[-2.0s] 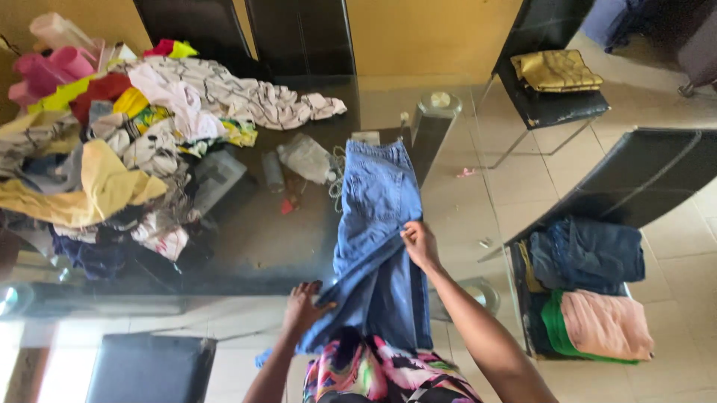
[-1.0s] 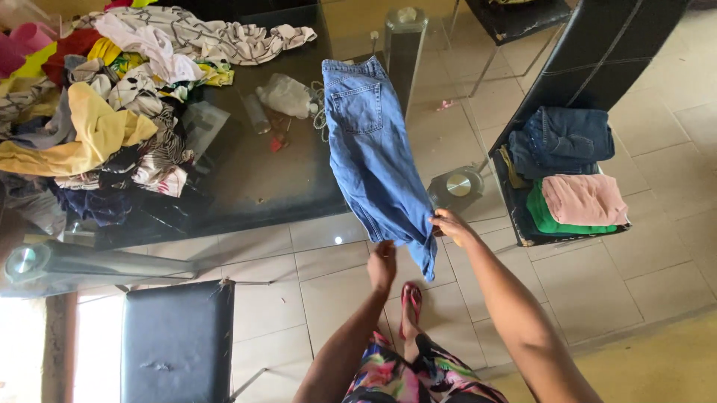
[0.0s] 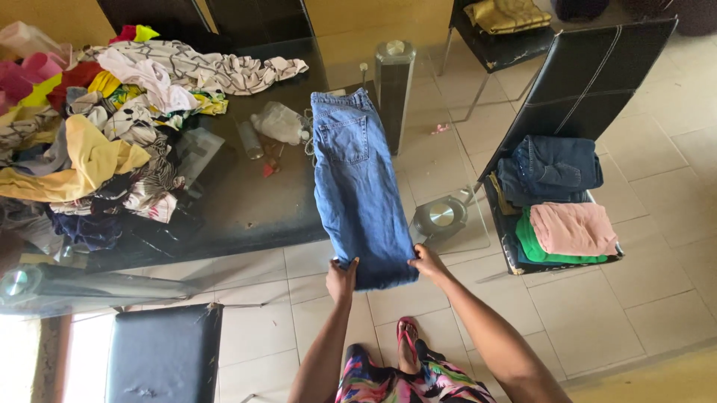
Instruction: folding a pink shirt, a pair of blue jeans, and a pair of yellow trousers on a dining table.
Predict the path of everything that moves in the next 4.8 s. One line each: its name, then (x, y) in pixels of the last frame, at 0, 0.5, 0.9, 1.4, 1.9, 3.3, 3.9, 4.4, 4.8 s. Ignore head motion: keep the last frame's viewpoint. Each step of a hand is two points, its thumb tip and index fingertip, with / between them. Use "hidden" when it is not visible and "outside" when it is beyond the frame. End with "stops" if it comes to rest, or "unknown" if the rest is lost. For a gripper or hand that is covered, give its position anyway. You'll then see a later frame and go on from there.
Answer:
light blue jeans: (360, 193) (340, 183) (344, 182) (338, 146) (336, 129) (347, 172) (346, 171) (348, 170) (352, 172)
left hand: (358, 259)/(338, 259) (303, 212)/(301, 215) (309, 171)/(306, 186) (300, 133)/(293, 141) (298, 127)/(292, 130) (344, 241)/(342, 258) (347, 247)/(344, 252) (343, 248)/(333, 252) (343, 248)/(337, 252)
right hand: (406, 259)/(409, 255) (383, 213)/(390, 210) (358, 133)/(366, 134) (349, 78)/(357, 73) (307, 126)/(304, 101) (376, 245)/(387, 245) (384, 249)/(386, 244) (384, 246)/(389, 247) (392, 239)/(396, 240)

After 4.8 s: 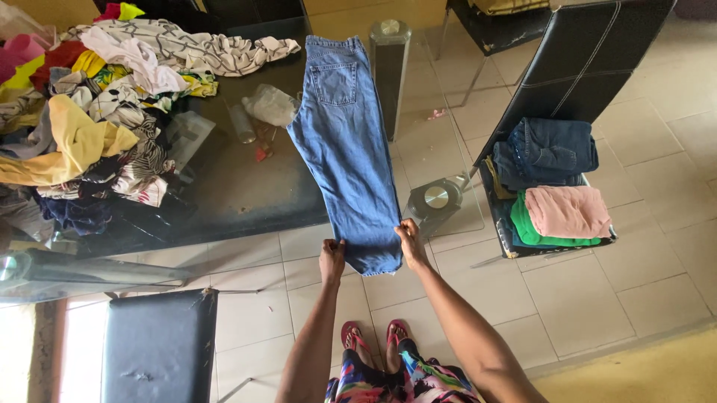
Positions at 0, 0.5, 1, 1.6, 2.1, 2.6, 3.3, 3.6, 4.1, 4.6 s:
light blue jeans: (351, 157) (351, 156) (352, 159) (349, 174) (344, 160) (339, 132) (336, 129) (336, 126) (336, 101) (343, 103)
left hand: (342, 237)/(335, 241) (345, 244)/(340, 246) (365, 254)/(356, 253) (364, 288)/(367, 292) (351, 254)/(357, 263) (330, 194)/(342, 198) (353, 220)/(349, 184) (334, 235)/(344, 205) (310, 126)/(316, 148) (333, 139)/(316, 124)
right hand: (393, 227)/(398, 228) (400, 236)/(407, 237) (387, 254)/(391, 245) (391, 278)/(387, 273) (395, 244)/(394, 246) (391, 177)/(375, 189) (351, 209)/(352, 178) (382, 221)/(369, 203) (370, 89)/(365, 98) (365, 132)/(375, 122)

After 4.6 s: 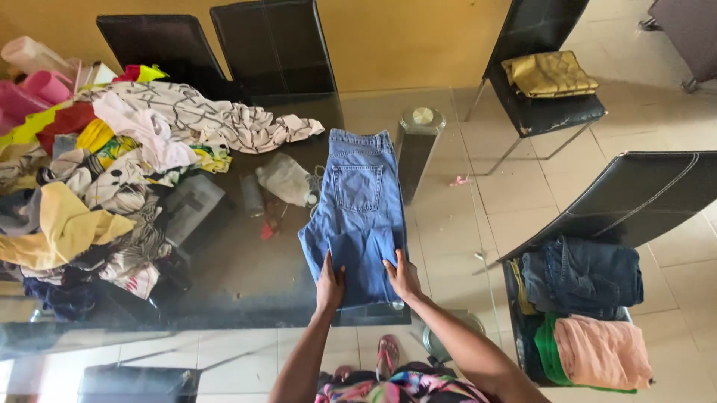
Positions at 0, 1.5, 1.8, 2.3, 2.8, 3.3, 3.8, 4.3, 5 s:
light blue jeans: (360, 221) (352, 210) (356, 241) (355, 245) (353, 239) (352, 247) (368, 284) (464, 325) (605, 273)
left hand: (343, 265)/(327, 245) (314, 278)/(336, 260) (323, 266)/(309, 282) (327, 236)/(320, 239) (350, 243)/(344, 218) (343, 248)/(326, 215) (357, 269)/(349, 259) (452, 309)/(449, 290) (584, 258)/(559, 265)
right hand: (381, 255)/(393, 242) (405, 269)/(378, 258) (397, 264)/(391, 251) (379, 234)/(395, 227) (368, 234)/(378, 208) (368, 236)/(394, 207) (388, 266)/(419, 259) (491, 315)/(500, 309) (617, 266)/(648, 260)

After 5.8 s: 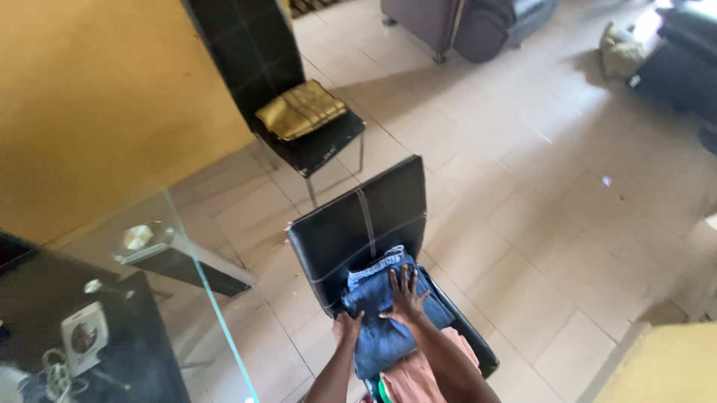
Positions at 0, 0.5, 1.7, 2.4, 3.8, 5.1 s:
left hand: (368, 305)/(347, 311) (259, 360)/(261, 355) outside outside outside outside
right hand: (379, 318)/(390, 267) (315, 327)/(331, 292) outside outside outside outside

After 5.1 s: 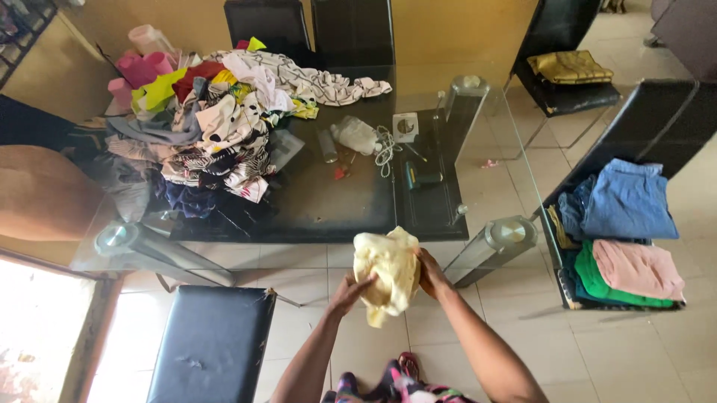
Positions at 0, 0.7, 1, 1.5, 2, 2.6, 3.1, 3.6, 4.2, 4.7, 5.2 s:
pale yellow trousers: (385, 269) (358, 263) (380, 268) (416, 249) (452, 198) (417, 124) (412, 137) (411, 147) (415, 139) (412, 148) (413, 152)
left hand: (375, 277)/(380, 273) (291, 247)/(290, 241) (305, 233)/(307, 228) (353, 224)/(342, 217) (363, 178)/(345, 170) (365, 98)/(357, 95) (397, 138)/(380, 122) (376, 126)/(366, 127) (414, 150)/(414, 145) (410, 155)/(410, 153) (404, 128)/(405, 127)
right hand: (416, 247)/(406, 245) (416, 244)/(418, 228) (449, 247)/(449, 229) (473, 220)/(488, 216) (507, 158)/(509, 143) (458, 82)/(462, 84) (426, 124)/(440, 109) (416, 123)/(420, 122) (442, 129)/(441, 124) (412, 154)/(417, 161) (398, 177)/(407, 175)

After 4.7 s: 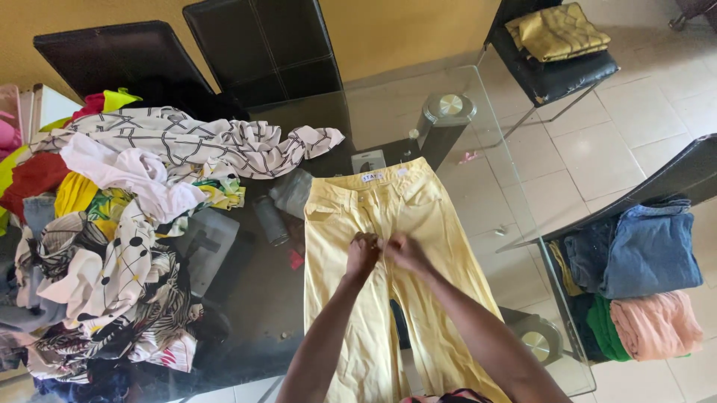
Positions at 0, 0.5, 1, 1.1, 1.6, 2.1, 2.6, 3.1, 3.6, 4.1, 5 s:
left hand: (382, 245)/(382, 244) (367, 204)/(368, 203) (368, 214)/(361, 200) (368, 210)/(361, 198) (373, 210)/(368, 199) (376, 206)/(368, 206) (371, 206)/(368, 206) (369, 205)/(366, 203) (374, 208)/(368, 200) (374, 210)/(371, 207) (377, 212)/(382, 205)
right hand: (383, 243)/(392, 249) (370, 282)/(382, 275) (368, 205)/(380, 202) (377, 205)/(382, 201) (371, 210)/(374, 205) (371, 211)/(375, 208) (373, 215)/(376, 208) (376, 211)/(379, 203) (375, 207)/(378, 204) (373, 213)/(379, 206) (376, 215)/(383, 206)

